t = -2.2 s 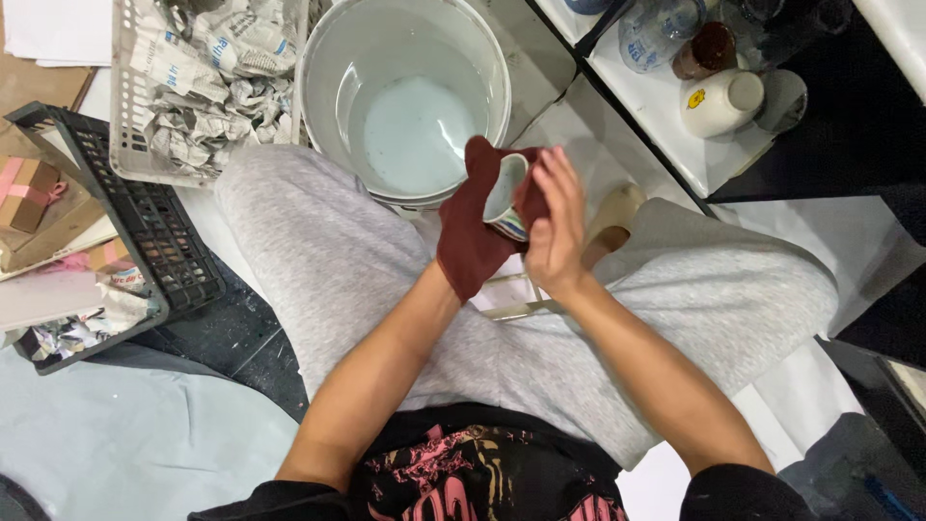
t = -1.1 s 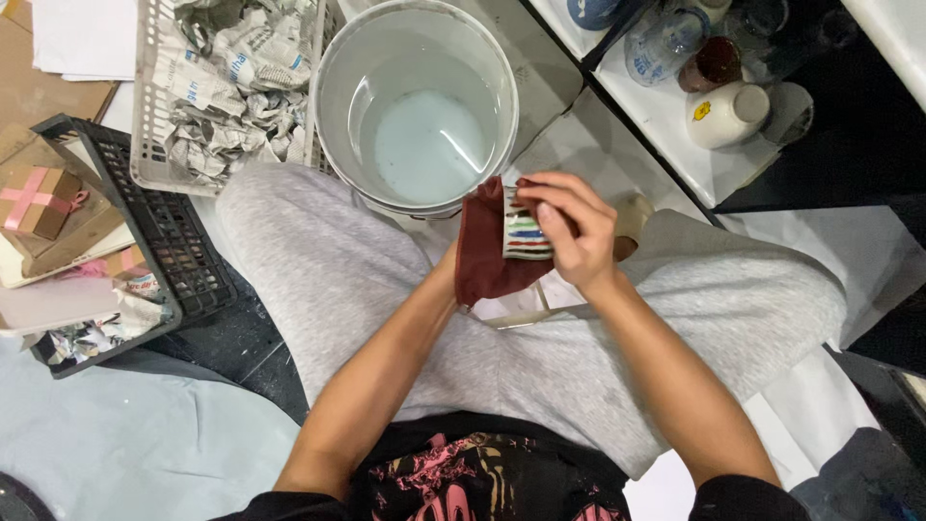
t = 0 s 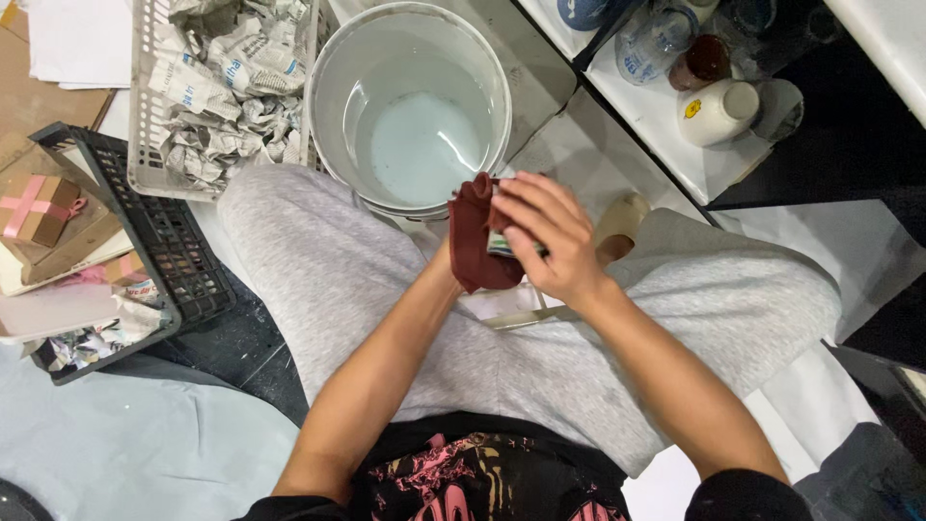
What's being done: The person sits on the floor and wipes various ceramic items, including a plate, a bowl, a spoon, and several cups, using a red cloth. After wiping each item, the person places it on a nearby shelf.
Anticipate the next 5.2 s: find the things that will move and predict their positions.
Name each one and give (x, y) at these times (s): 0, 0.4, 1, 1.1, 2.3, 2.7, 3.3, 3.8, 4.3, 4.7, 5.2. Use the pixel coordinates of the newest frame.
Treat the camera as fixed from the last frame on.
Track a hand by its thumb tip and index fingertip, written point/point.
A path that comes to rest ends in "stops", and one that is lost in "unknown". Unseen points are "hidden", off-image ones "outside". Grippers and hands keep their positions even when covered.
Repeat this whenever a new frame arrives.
dark red cloth: (475, 236) (486, 229) (472, 223) (474, 208) (483, 222) (468, 206) (482, 257) (510, 228) (478, 218) (465, 209) (475, 200)
multicolored striped ceramic cup: (506, 232) (537, 230) (512, 191) (525, 197) (529, 209) (527, 212) (542, 233) (536, 230) (528, 203) (507, 190) (517, 177)
left hand: (519, 222)/(536, 196) (515, 230)/(531, 200) (495, 175)/(528, 169) (487, 167)/(524, 154) (499, 160)/(541, 165) (500, 181)/(523, 170) (545, 293)/(566, 224) (544, 260)/(542, 224) (525, 193)/(555, 176) (467, 146)/(512, 150) (534, 191)/(526, 140)
right hand: (513, 226)/(504, 200) (533, 201)/(530, 192) (513, 225)/(548, 160) (500, 239)/(557, 152) (555, 182)/(557, 178) (502, 250)/(529, 160) (549, 239)/(542, 184) (530, 186)/(555, 234) (578, 175)/(560, 190) (563, 202)/(553, 192) (553, 218)/(569, 193)

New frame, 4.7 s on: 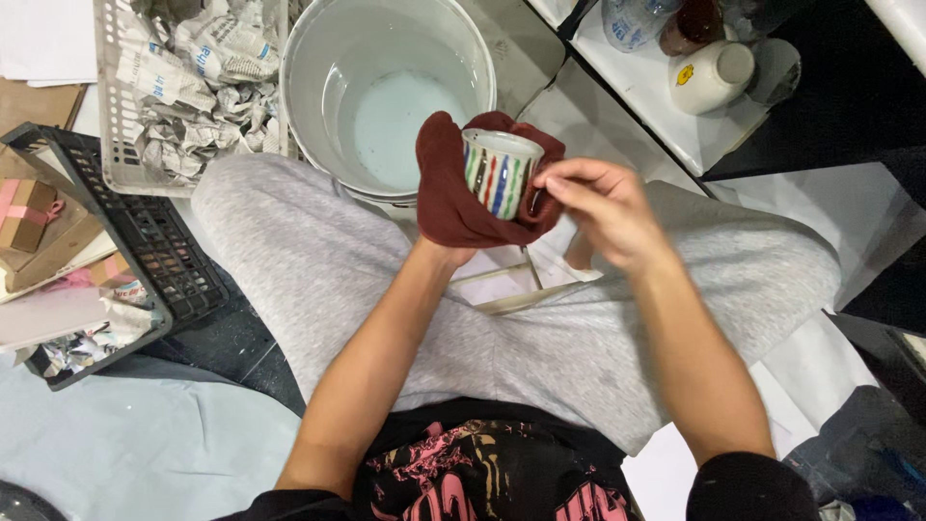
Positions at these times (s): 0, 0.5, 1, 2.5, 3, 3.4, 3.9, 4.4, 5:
dark red cloth: (456, 195) (467, 185) (449, 180) (480, 183) (470, 179) (483, 217) (495, 212) (474, 201) (477, 207)
multicolored striped ceramic cup: (499, 174) (510, 160) (488, 156) (538, 198) (572, 180) (568, 188) (562, 197) (550, 187) (549, 193)
left hand: (456, 129)/(504, 131) (527, 174)/(518, 121) (502, 155)/(496, 124) (547, 204)/(533, 127) (516, 168)/(519, 132) (528, 212)/(537, 172) (544, 239)/(545, 189) (531, 237)/(532, 168) (507, 198)/(516, 188)
right hand: (558, 184)/(547, 175) (547, 201)/(563, 175) (490, 211)/(503, 200) (511, 238)/(536, 154) (549, 221)/(598, 136) (544, 227)/(582, 146) (531, 246)/(566, 149) (528, 233)/(565, 149) (581, 160)/(546, 186)

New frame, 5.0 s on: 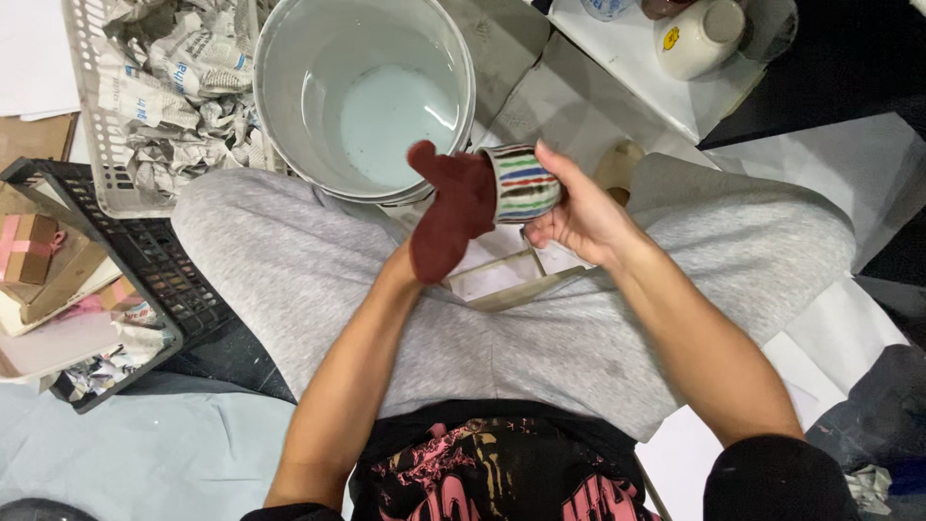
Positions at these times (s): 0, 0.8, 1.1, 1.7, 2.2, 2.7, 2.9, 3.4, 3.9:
dark red cloth: (453, 205) (420, 211) (418, 209) (469, 206) (463, 206) (466, 198) (475, 217) (473, 210) (483, 227)
multicolored striped ceramic cup: (521, 184) (507, 202) (510, 207) (506, 184) (500, 178) (505, 164) (512, 183) (512, 174) (521, 188)
left hand: (482, 193)/(490, 182) (523, 254)/(497, 186) (495, 220)/(469, 164) (479, 200)/(487, 173) (477, 211)/(481, 174) (484, 213)/(483, 177) (488, 232)/(487, 192) (491, 221)/(489, 189) (498, 235)/(504, 196)
right hand: (545, 147)/(516, 177) (522, 242)/(516, 200) (519, 253)/(525, 188) (524, 166)/(509, 149) (513, 224)/(516, 149) (520, 225)/(519, 131) (514, 234)/(510, 152) (544, 155)/(513, 162) (534, 214)/(522, 163)

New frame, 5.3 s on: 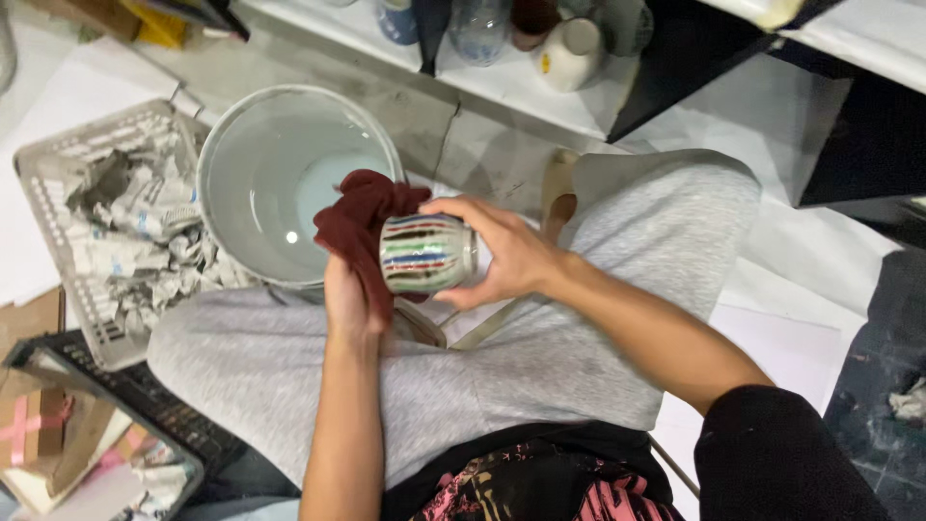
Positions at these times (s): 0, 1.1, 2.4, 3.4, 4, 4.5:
dark red cloth: (362, 232) (423, 308) (449, 291) (393, 330) (399, 306) (428, 306)
multicolored striped ceramic cup: (428, 253) outside hidden hidden hidden hidden
small pale green-white ceramic bowl: hidden outside outside outside (426, 66) (217, 150)
left hand: (336, 218)/(386, 192) (519, 212)/(535, 187) (525, 297)/(532, 272) (305, 301)/(415, 283) (444, 284)/(383, 245) (490, 318)/(454, 286)
right hand: (442, 296)/(424, 207) (890, 230)/outside outside unknown

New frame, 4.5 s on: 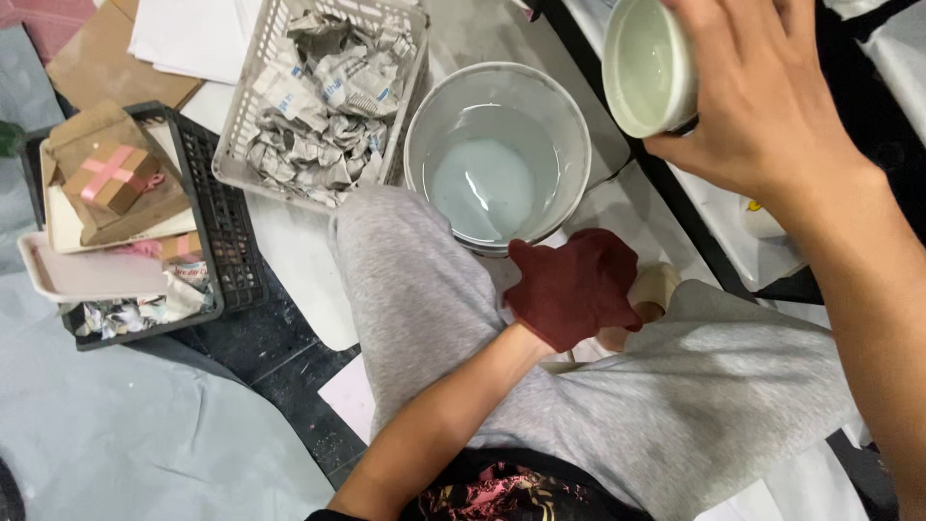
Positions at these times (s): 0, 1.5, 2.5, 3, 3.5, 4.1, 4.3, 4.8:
dark red cloth: (572, 287) (536, 255) (539, 253) (538, 254) (545, 243) (529, 247) (512, 248) (525, 233)
small pale green-white ceramic bowl: (651, 64) (605, 252) (626, 252) (618, 247) (622, 231) (590, 253) (580, 243) (594, 220)
left hand: (624, 330)/(609, 285) (620, 270)/(619, 222) (604, 266)/(622, 229) (579, 224)/(604, 203) (554, 192)/(591, 200) (601, 298)/(599, 214) (575, 257)/(573, 216) (547, 188)/(554, 188)
right hand: (656, 138)/outside (571, 303)/(613, 211) (584, 309)/(623, 205) (582, 299)/(611, 204) (564, 271)/(632, 197) (566, 289)/(586, 212) (556, 280)/(585, 208) (554, 269)/(616, 192)

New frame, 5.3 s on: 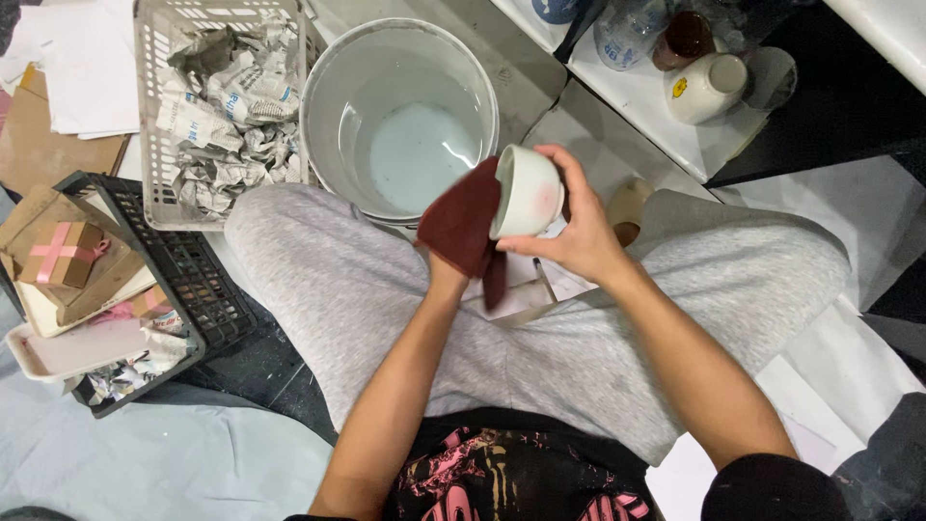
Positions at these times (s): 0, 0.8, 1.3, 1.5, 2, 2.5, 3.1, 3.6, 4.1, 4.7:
dark red cloth: (463, 224) (475, 206) (487, 179) (481, 205) (473, 187) (479, 177) (498, 216) (504, 235) (502, 228) (458, 227)
small pale green-white ceramic bowl: (527, 194) (531, 186) (569, 160) (562, 154) (527, 207) (528, 211) (532, 209) (520, 198) (529, 195) (490, 197)
left hand: (489, 205)/(485, 165) (494, 186)/(493, 169) (492, 221)/(504, 205) (483, 186)/(489, 167) (485, 235)/(508, 203) (509, 261)/(531, 208) (526, 281)/(539, 222) (542, 271)/(510, 236) (514, 229)/(505, 208) (427, 191)/(455, 177)
right hand: (507, 247)/(540, 150) (517, 192)/(540, 160) (577, 174)/(587, 130) (567, 182)/(578, 127) (533, 251)/(523, 160) (544, 217)/(517, 173) (560, 206)/(534, 189) (540, 229)/(530, 188) (551, 189)/(535, 161) (513, 224)/(532, 154)

